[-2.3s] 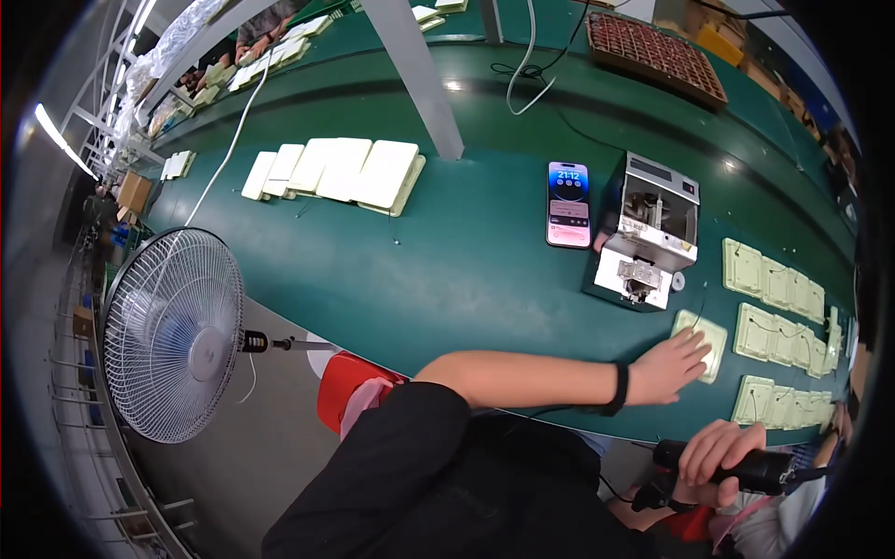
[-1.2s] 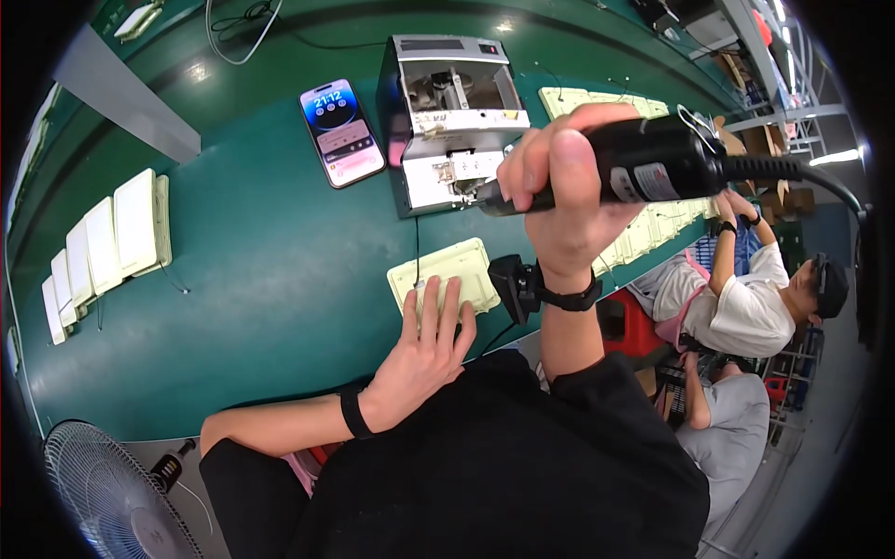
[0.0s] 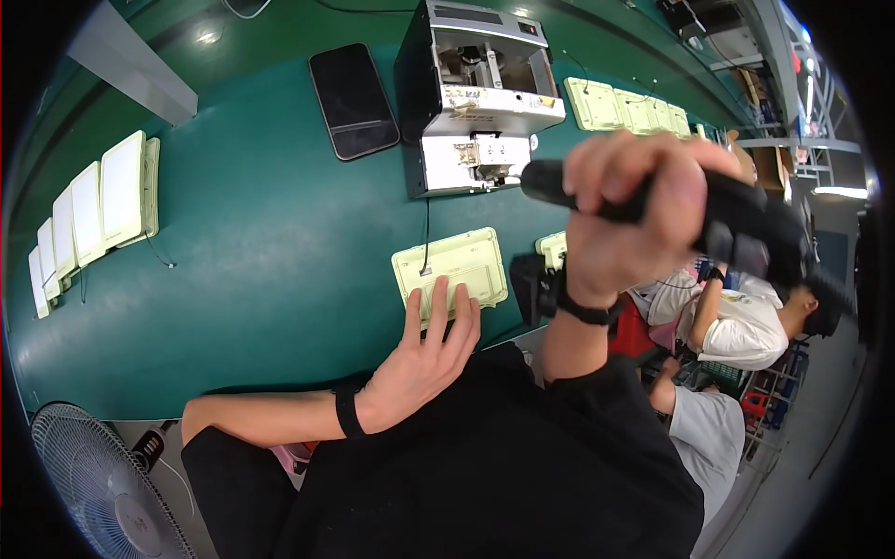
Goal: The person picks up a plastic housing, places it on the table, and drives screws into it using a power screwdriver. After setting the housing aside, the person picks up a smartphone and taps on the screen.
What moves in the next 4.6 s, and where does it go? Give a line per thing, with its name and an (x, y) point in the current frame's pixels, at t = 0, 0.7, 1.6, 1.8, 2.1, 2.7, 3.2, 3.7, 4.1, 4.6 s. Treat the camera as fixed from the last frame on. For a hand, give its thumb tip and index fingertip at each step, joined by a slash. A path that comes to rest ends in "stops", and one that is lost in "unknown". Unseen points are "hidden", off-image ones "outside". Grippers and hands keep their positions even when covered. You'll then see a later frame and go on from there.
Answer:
black electric screwdriver: (678, 207) (641, 166) (537, 251) (537, 248) (533, 229) (698, 171) (647, 175) (548, 263) (535, 262) (526, 257)
left hand: (453, 343)/(464, 303) (456, 337)/(464, 299) (456, 349)/(447, 322) (459, 347)/(449, 319) (459, 344)/(455, 312) (456, 339)/(467, 301) (455, 336)/(466, 300) (458, 343)/(447, 319) stops
right hand: (678, 177)/(679, 154) (652, 135)/(661, 116) (514, 247)/(522, 202) (524, 244)/(531, 201) (510, 211)/(515, 178) (780, 172)/(741, 126) (659, 129)/(646, 119) (540, 266)/(539, 217) (521, 259)/(524, 220) (498, 253)/(512, 221)

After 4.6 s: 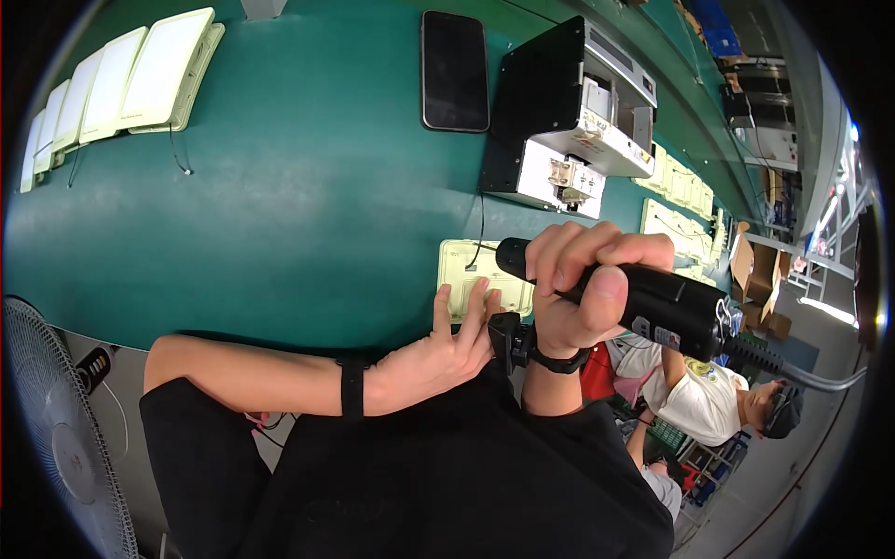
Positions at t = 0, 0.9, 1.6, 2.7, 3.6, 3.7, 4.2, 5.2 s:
black electric screwdriver: (624, 293) (672, 332) (659, 314) (588, 349) (724, 279) (722, 267) (654, 386) (679, 380)
pale yellow plastic housing: (487, 281) (490, 263) (497, 264) (478, 264) (486, 268) (489, 268) (507, 270) (506, 274)
left hand: (465, 347)/(459, 322) (457, 340)/(484, 291) (455, 331)/(480, 293) (458, 352)/(466, 317) (463, 293)/(488, 226) (459, 290)/(482, 220) (436, 297)/(480, 212) (427, 299)/(478, 213)
right hand: (610, 284)/(612, 256) (678, 320)/(682, 298) (651, 286)/(655, 276) (571, 344)/(586, 293) (767, 300)/(751, 254) (765, 288)/(747, 245) (668, 414)/(664, 361) (695, 398)/(688, 343)

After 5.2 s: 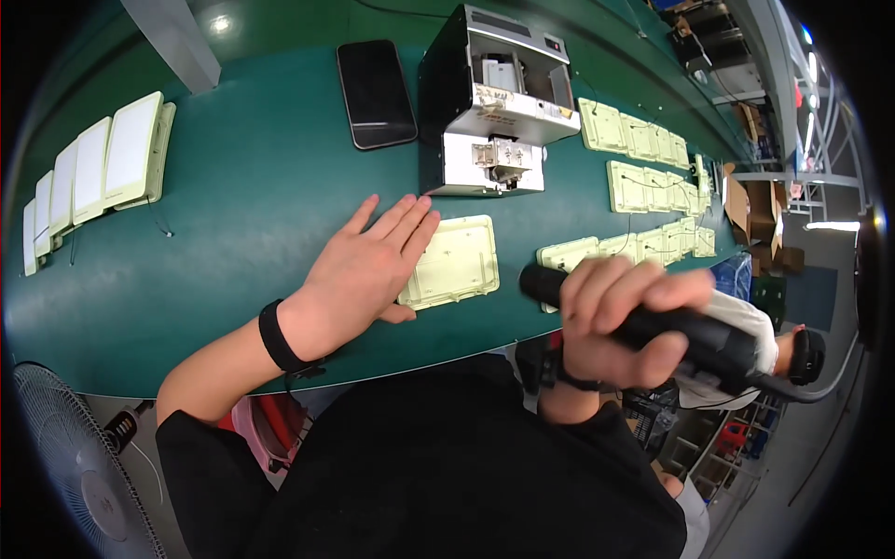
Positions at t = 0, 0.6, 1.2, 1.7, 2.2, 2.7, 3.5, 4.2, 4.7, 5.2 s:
black electric screwdriver: (646, 326) (601, 324) (532, 362) (596, 388) (673, 386) (744, 355) (734, 362) (730, 353) (718, 316) (710, 313)
pale yellow plastic housing: (446, 263) (445, 261) (443, 261) (423, 286) (203, 161) stops
pale yellow plastic housing: (568, 266) (568, 266) (568, 266) (568, 266) (568, 266) (541, 264) (521, 259) stops
left hand: (402, 308)/(426, 216) (406, 305)/(428, 212) (405, 301)/(441, 221) (386, 335)/(431, 274) (304, 213)/(275, 148) (518, 326)/(550, 286) (557, 310)/(557, 307) (509, 338)/(515, 336) (517, 318)/(520, 318) (505, 160)/(525, 146)
right hand: (668, 341)/(649, 283) (634, 337)/(612, 282) (514, 410)/(521, 337) (620, 428)/(598, 366) (670, 422)/(669, 365) (762, 387)/(755, 339) (755, 386)/(750, 347) (746, 369)/(738, 334) (713, 320)/(707, 298) (725, 312)/(706, 286)

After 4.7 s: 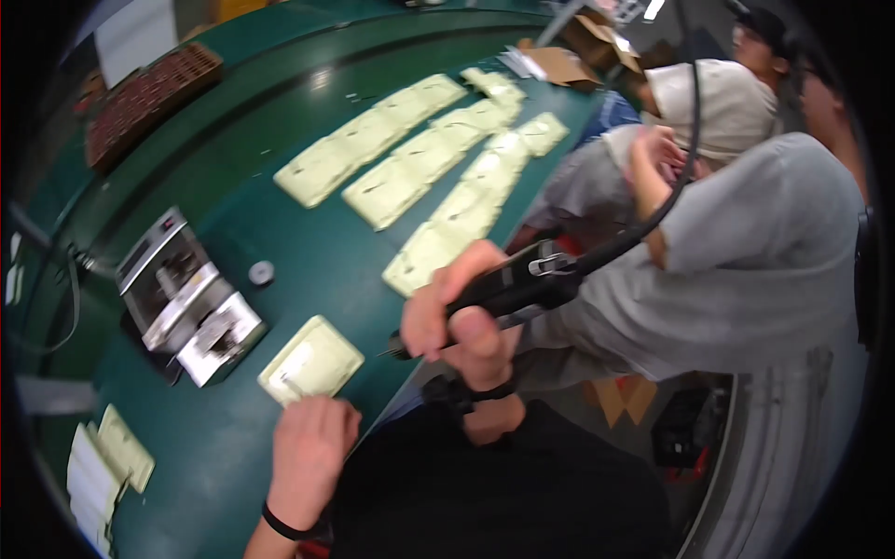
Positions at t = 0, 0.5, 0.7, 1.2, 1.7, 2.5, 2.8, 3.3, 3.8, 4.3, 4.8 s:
black electric screwdriver: (492, 293) (455, 314) (377, 349) (188, 340) (214, 381) (209, 383) (191, 344) (266, 338) (272, 336) (273, 336) (236, 364)
left hand: (346, 410)/(338, 414) (220, 329)/(218, 311) (339, 417)/(330, 391) (362, 432)/(326, 399) (350, 432)/(331, 407) (342, 428)/(325, 403) (339, 426)/(323, 395) stops
right hand: (470, 316)/(464, 282) (460, 307)/(440, 280) (378, 365)/(369, 306) (159, 342)/(178, 294) (196, 390)/(207, 348) (199, 380)/(191, 342) (169, 326)/(170, 299) (244, 327)/(251, 302) (256, 325)/(258, 298) (256, 325)/(260, 304) (218, 335)/(209, 311)

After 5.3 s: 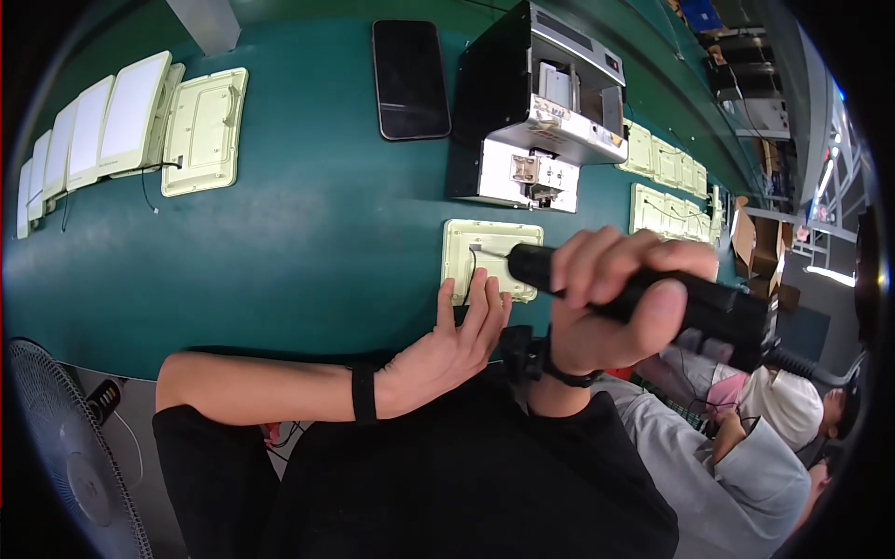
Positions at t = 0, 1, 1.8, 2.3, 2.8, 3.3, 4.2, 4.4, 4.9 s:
black electric screwdriver: (646, 298) (625, 332) (673, 302) (659, 297) (756, 279) (691, 379) (649, 368) (640, 365) (631, 362)
pale yellow plastic housing: (491, 261) (491, 261) (477, 254) (473, 254) (492, 260) (470, 251) (482, 256) stops
left hand: (474, 337)/(491, 296) (468, 340)/(483, 304) (468, 342)/(488, 289) (459, 340)/(487, 287) (433, 297)/(485, 238) (412, 291)/(448, 245) (423, 292)/(459, 246) stops
right hand: (682, 295)/(666, 257) (641, 343)/(638, 293) (677, 277)/(677, 263) (661, 271)/(654, 262) (717, 302)/(724, 227) (659, 366)/(671, 326) unknown

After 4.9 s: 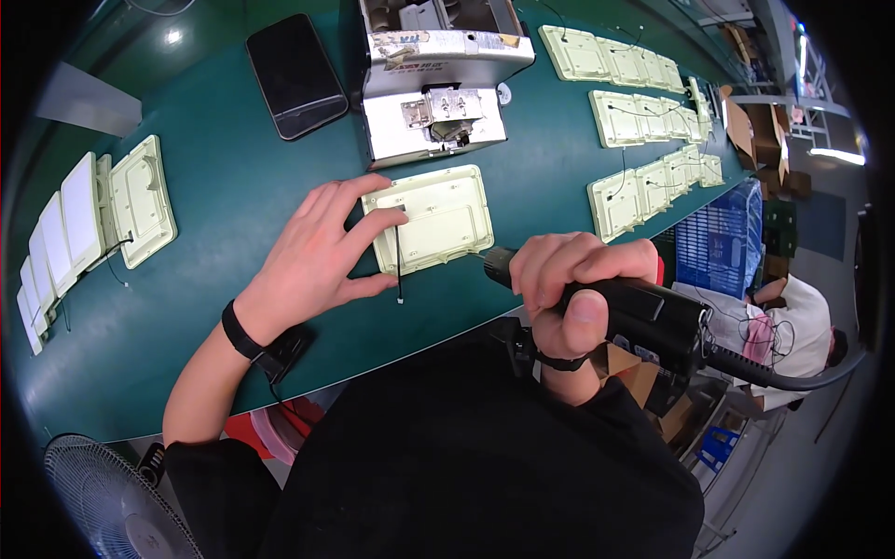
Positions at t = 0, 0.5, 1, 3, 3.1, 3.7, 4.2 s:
black electric screwdriver: (604, 305) (652, 95) (551, 344) (619, 267) (609, 263) (581, 240) (606, 232)
pale yellow plastic housing: (428, 219) (425, 217) (424, 219) (187, 270) (172, 256) (117, 196) (101, 239)
left hand: (381, 275)/(397, 218) (392, 271)/(398, 215) (388, 271)/(394, 216) (169, 323)/(168, 306) (144, 300)/(147, 284) (107, 221)/(101, 238) (189, 160)/(164, 172)
right hand: (585, 309)/(587, 261) (655, 25)/(629, 22) (536, 366)/(539, 278) (631, 252)/(607, 237) (624, 249)/(600, 235) (611, 217)/(580, 201) (641, 214)/(609, 191)

